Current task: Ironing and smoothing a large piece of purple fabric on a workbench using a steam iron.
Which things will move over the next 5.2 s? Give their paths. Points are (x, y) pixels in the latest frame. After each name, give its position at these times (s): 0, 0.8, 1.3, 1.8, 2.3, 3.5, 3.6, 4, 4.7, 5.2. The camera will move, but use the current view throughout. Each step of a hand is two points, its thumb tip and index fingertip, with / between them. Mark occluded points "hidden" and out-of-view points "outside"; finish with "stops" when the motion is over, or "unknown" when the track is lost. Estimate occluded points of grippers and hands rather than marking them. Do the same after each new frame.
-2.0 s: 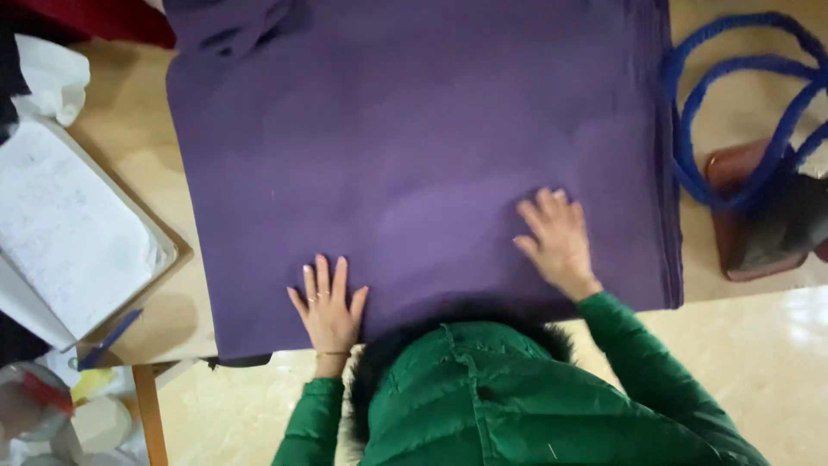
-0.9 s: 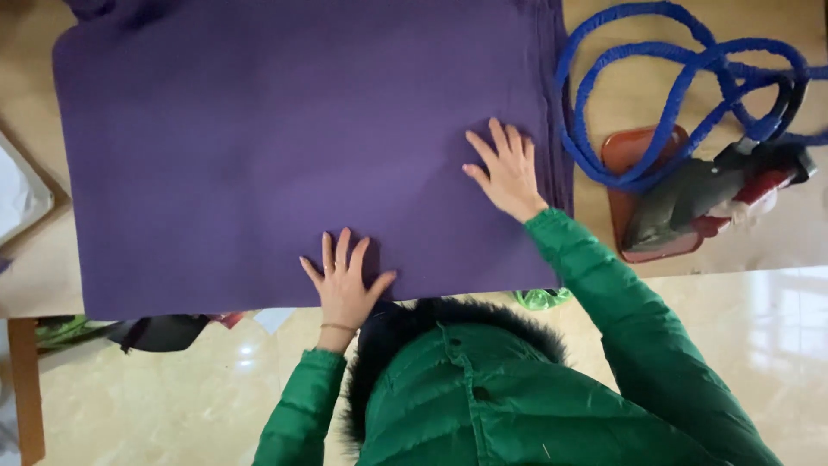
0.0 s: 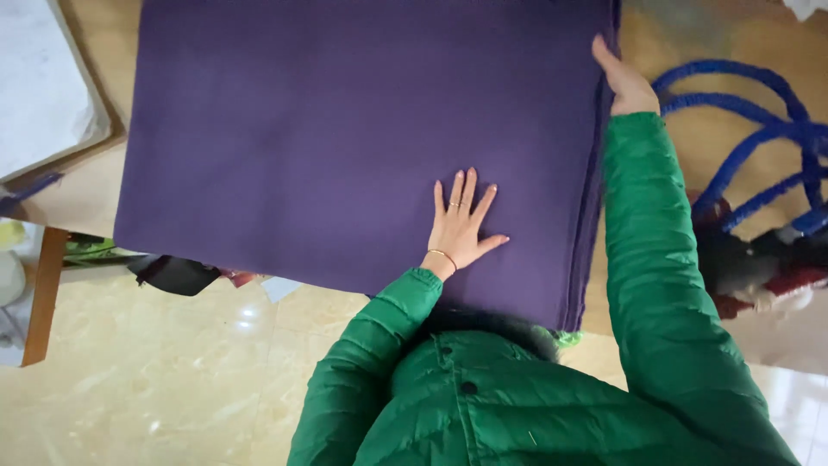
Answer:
large purple fabric: (362, 149) (387, 154) (385, 144) (397, 138) (398, 143) (395, 156) stops
left hand: (508, 242)/(496, 190) (467, 191)/(448, 150) (254, 125)/(241, 107) (179, 45)/(184, 53) (226, 15)/(218, 17) (413, 176)/(431, 149) (423, 167)/(440, 136) (452, 110)/(463, 71) (338, 204)/(338, 168) (279, 169)/(238, 132)
right hand: (595, 40)/(597, 53) (598, 62)/(647, 32) (543, 137)/(565, 121) (558, 145)/(581, 138) (556, 147)/(581, 140) (644, 109)/(653, 110) (630, 108)/(644, 103) (445, 130)/(460, 95) (442, 184)/(462, 155) (433, 192)/(448, 161)

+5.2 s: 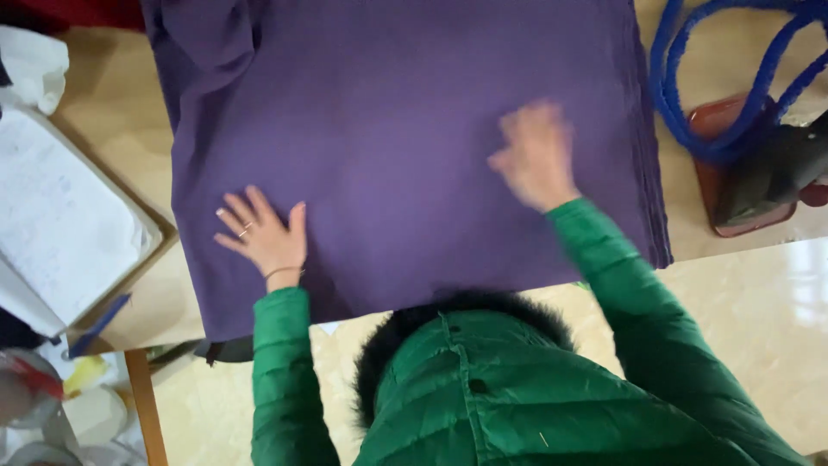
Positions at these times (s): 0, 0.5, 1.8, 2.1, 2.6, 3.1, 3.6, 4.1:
large purple fabric: (408, 155) (408, 155) (408, 155) (408, 155) (408, 155) (415, 134) (409, 143) (410, 152)
left hand: (318, 204)/(268, 182) (419, 192)/(379, 162) (520, 253)/(490, 210) (441, 212)/(412, 186) (499, 204)/(493, 165) (528, 138)/(528, 91) (531, 128)/(529, 78) (546, 204)/(547, 167)
right hand: (474, 172)/(480, 137) (544, 166)/(557, 132) (500, 193)/(498, 156) (491, 140)/(498, 98) (575, 78)/(595, 48) (614, 14)/outside (593, 46)/outside (531, 127)/(534, 94)

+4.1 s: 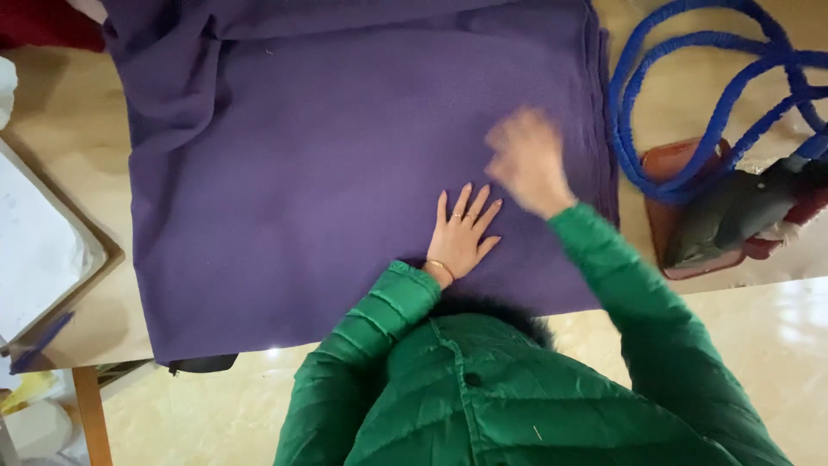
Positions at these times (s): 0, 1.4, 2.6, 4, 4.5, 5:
steam iron with blue hose: (744, 214) (744, 214) (744, 214) (753, 203) (588, 196) (545, 138)
left hand: (500, 236)/(501, 199) (446, 172)/(397, 118) (495, 191)/(485, 151) (561, 282)/(557, 237) (545, 306)/(559, 270) (547, 281)/(547, 237)
right hand: (487, 160)/(489, 127) (434, 237)/(434, 211) (535, 94)/(544, 63) (766, 182)/(786, 192) (576, 181)/(584, 169) (507, 110)/(549, 94)

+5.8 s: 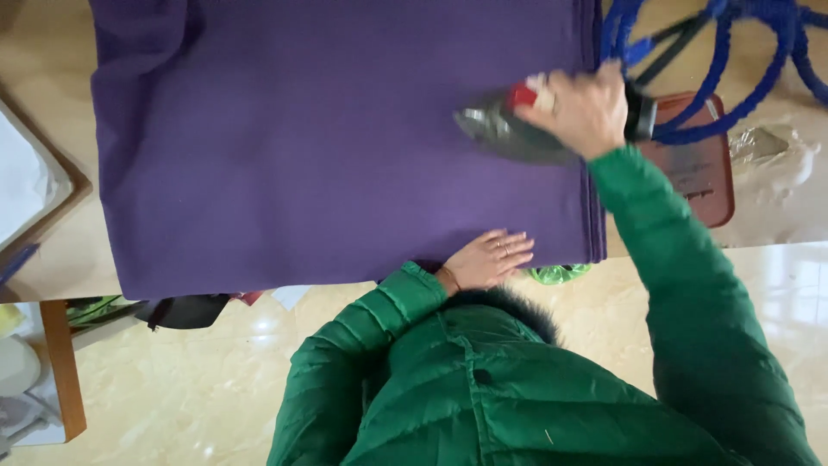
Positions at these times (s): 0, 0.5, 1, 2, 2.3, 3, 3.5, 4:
steam iron with blue hose: (550, 119) (523, 157) (522, 93) (412, 114) (358, 103) (302, 123) (299, 134) (306, 220)
left hand: (518, 271)/(532, 246) (465, 262)/(478, 239) (321, 168)/(285, 138) (179, 205)/(126, 200) (168, 206)/(112, 214) (149, 223)/(109, 225) (146, 223)/(119, 227) (152, 223)/(112, 225)
right hand: (514, 95)/(561, 77) (491, 172)/(530, 149) (489, 62)/(536, 49) (372, 87)/(413, 67) (327, 105)/(367, 84) (262, 94)/(297, 65) (268, 140)/(298, 106) (285, 232)/(318, 201)

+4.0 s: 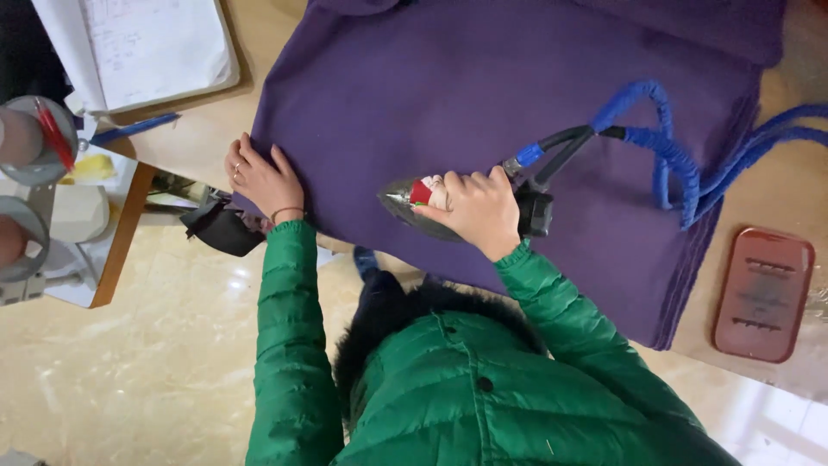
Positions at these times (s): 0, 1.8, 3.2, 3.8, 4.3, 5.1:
large purple fabric: (505, 149) (505, 149) (483, 142) stops
steam iron with blue hose: (459, 207) (371, 110) (370, 68) (346, 170) (387, 56) (376, 47)
right hand: (414, 208)/(454, 193) (331, 78)/(373, 85) (332, 31)/(377, 31) (302, 159)/(342, 154) (350, 10)/(384, 4) (336, 7)/(372, 2)

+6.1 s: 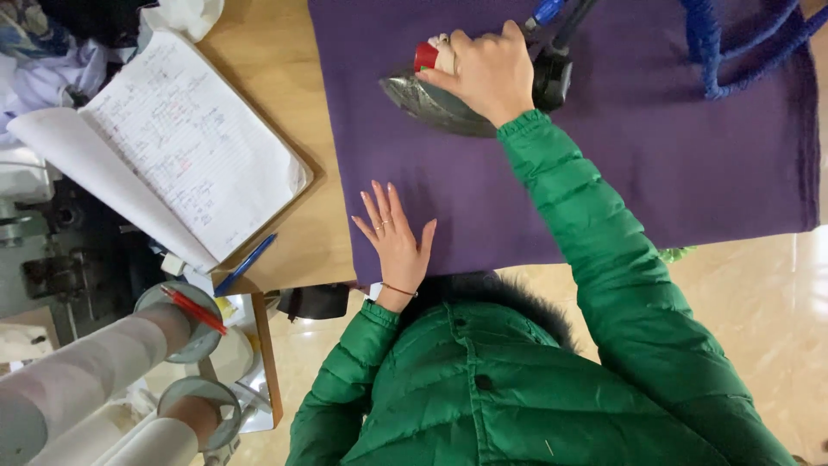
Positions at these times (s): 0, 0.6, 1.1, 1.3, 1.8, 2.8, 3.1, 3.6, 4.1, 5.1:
steam iron with blue hose: (468, 91) (470, 189) (428, 107) (434, 154) (423, 89) (606, 185) (593, 106) (600, 170) (596, 128) (575, 174)
left hand: (434, 218)/(389, 185) (430, 210)/(387, 180) (419, 220)/(378, 192) (419, 217)/(376, 190) (416, 226)/(374, 199) (479, 208)/(451, 173) (493, 201)/(462, 170) (470, 194)/(431, 175) (468, 185)/(428, 167) (439, 209)/(411, 188)
right hand: (421, 77)/(459, 55) (420, 183)/(454, 155) (378, 98)/(408, 79) (384, 152)/(425, 136) (370, 79)/(405, 67) (559, 189)/(596, 166) (544, 96)/(586, 74) (548, 205)/(582, 177) (545, 120)/(571, 90) (519, 177)/(552, 153)

